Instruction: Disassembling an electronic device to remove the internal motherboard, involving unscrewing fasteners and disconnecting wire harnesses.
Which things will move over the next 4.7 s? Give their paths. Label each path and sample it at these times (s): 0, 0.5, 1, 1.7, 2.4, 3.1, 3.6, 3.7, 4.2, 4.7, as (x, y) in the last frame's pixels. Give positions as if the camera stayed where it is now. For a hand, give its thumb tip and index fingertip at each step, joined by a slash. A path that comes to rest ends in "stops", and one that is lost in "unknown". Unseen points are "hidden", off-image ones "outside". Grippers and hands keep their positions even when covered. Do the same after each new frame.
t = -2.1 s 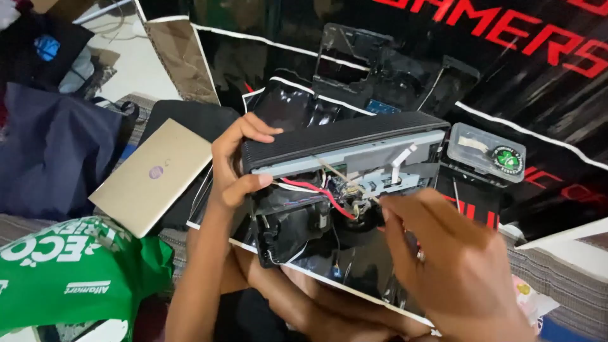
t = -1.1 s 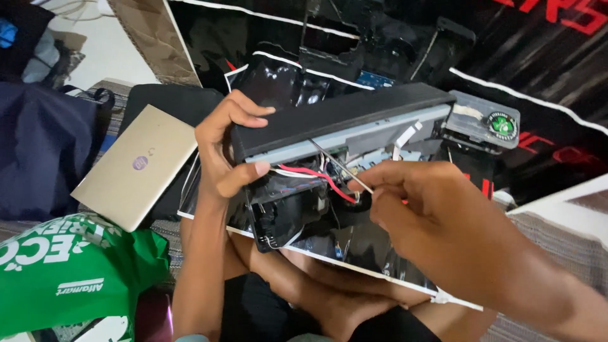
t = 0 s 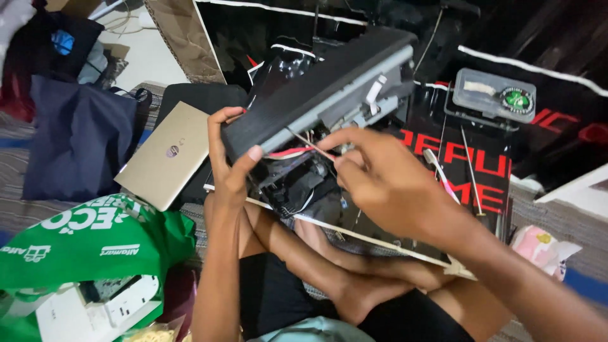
opened black electronic device with wires: (321, 128) (351, 102) (355, 100) (360, 102) (381, 103) (379, 102) (384, 105) (382, 102) (388, 106) (381, 107)
red-handled screwdriver: (332, 158) (378, 100) (360, 93) (364, 87) (399, 85) (376, 91) (399, 85) (380, 90) (402, 87) (382, 99)
left hand: (256, 149)/(239, 112) (293, 96)/(286, 80) (300, 92)/(288, 77) (305, 82)/(293, 70) (335, 74)/(317, 55) (337, 76)/(320, 57) (342, 78)/(323, 59) (338, 77)/(321, 59) stops
right hand: (344, 165)/(316, 160) (389, 101)/(365, 97) (370, 91)/(390, 112) (371, 99)/(379, 119) (415, 93)/(413, 111) (403, 105)/(400, 97) (420, 90)/(424, 110) (405, 112)/(404, 112) (418, 101)/(422, 107) (410, 109)/(409, 101)

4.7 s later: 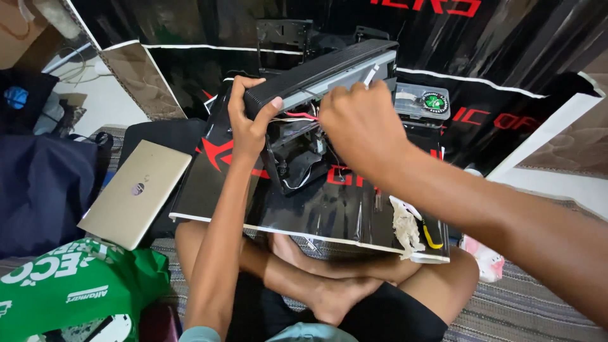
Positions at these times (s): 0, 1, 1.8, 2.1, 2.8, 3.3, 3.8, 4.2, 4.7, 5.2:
red-handled screwdriver: (318, 107) (320, 93) (344, 97) (339, 97) (344, 96) (350, 96) (357, 97) (361, 98) (385, 108) (441, 162)
left hand: (282, 96)/(266, 85) (273, 96)/(261, 86) (276, 96)/(265, 89) (275, 97)/(265, 90) (275, 97)/(264, 89) (275, 97)/(266, 88) (274, 97)/(265, 87) (274, 96)/(265, 86) (274, 95)/(265, 85) (278, 112)/(263, 89)
right hand: (342, 112)/(340, 106) (351, 111)/(343, 117) (375, 109)/(378, 119) (364, 100)/(362, 106) (357, 95)/(367, 101) (364, 98)/(367, 100) (365, 98)/(366, 98) (368, 99)/(366, 99) (394, 115)/(400, 114) (448, 170)/(446, 166)

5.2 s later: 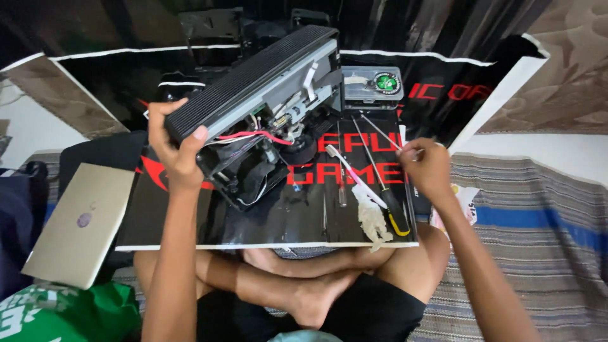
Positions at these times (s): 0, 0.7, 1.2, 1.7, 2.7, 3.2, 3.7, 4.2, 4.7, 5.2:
red-handled screwdriver: (397, 147) (400, 144) (401, 142) (398, 147) hidden hidden hidden (294, 190) (287, 195) (259, 200)
left hand: (203, 128)/(183, 102) (192, 141)/(173, 119) (201, 140)/(181, 117) (194, 137)/(176, 114) (175, 124)/(177, 94) (176, 124)/(176, 95) (178, 124)/(178, 92) (164, 120)/(168, 94) (154, 114)/(167, 95) (165, 121)/(169, 100)

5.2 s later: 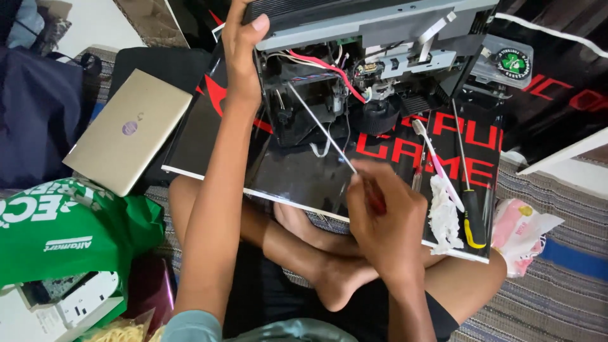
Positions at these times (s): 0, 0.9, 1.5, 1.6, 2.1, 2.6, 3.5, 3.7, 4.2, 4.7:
red-handled screwdriver: (344, 157) (398, 52) (384, 75) (383, 74) (385, 70) (371, 52) (307, 101) (306, 100) (306, 102) (322, 116)
left hand: (261, 23)/outside (266, 45)/(278, 7) (265, 41)/(272, 15) (265, 43)/(272, 22) (266, 43)/(254, 51) (263, 33)/(266, 17) (261, 27)/(272, 4) (262, 28)/(272, 5) (261, 29)/(270, 8) (266, 35)/(274, 6)
right hand: (360, 180)/(353, 172) (349, 42)/(355, 87) (349, 50)/(341, 81) (351, 49)/(342, 77) (353, 47)/(344, 69) (353, 40)/(369, 88) (314, 107)/(307, 100) (312, 108)/(307, 101) (310, 109)/(308, 103) (319, 107)/(296, 116)

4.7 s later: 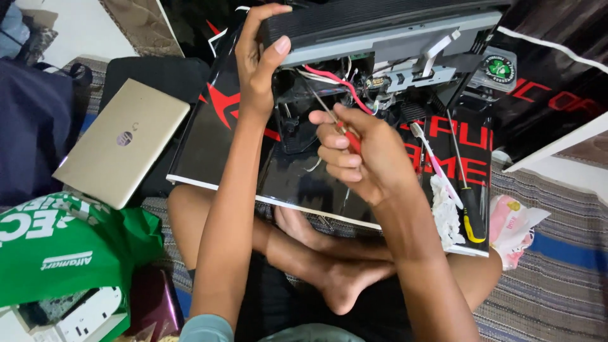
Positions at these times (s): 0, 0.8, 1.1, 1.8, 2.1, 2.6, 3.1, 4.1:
opened black electronic device with wires: (374, 72) (364, 72) (365, 77) (363, 83) (365, 78) (363, 72) (367, 67) (352, 51)
red-handled screwdriver: (335, 120) (306, 106) (306, 113) (326, 140) (301, 118) (318, 120) (327, 138) (315, 93)
left hand: (284, 43)/(289, 16) (279, 41)/(285, 18) (285, 45)/(288, 32) (287, 59)/(282, 41) (281, 45)/(278, 45) (280, 57)/(284, 20) (281, 50)/(282, 10) (255, 35)/(254, 17)
right hand: (332, 111)/(311, 120) (305, 113)/(298, 123) (309, 121)/(285, 114) (318, 131)/(309, 134) (303, 132)/(301, 131) (323, 124)/(316, 133) (333, 151)/(318, 129) (318, 92)/(308, 95)

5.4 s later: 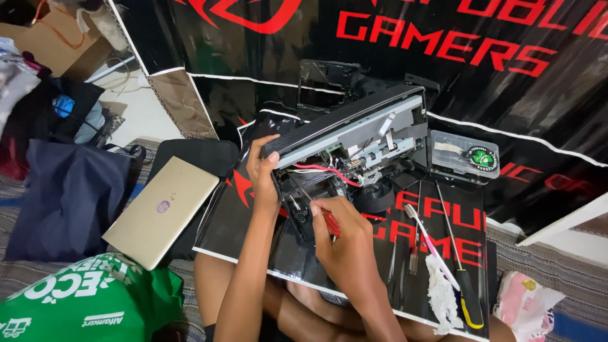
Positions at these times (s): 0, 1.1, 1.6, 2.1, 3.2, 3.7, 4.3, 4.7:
opened black electronic device with wires: (349, 160) (351, 157) (343, 154) (341, 156) (347, 164) (351, 165) (353, 168) (356, 171)
red-handled screwdriver: (314, 203) (303, 188) (303, 181) (303, 175) (309, 201) (317, 202) (362, 247) (433, 198)
left hand: (276, 155)/(280, 138) (276, 152)/(279, 138) (268, 137)/(272, 131) (269, 142)/(271, 133) (275, 155)/(278, 142) (276, 159)/(279, 144) (281, 162)/(282, 144) (283, 164)/(282, 144)
right hand: (316, 211)/(312, 207) (334, 215)/(318, 214) (308, 177)/(310, 174) (308, 185)/(319, 184) (324, 217)/(318, 214) (317, 207)/(332, 210) (370, 265)/(367, 265) (411, 205)/(405, 215)

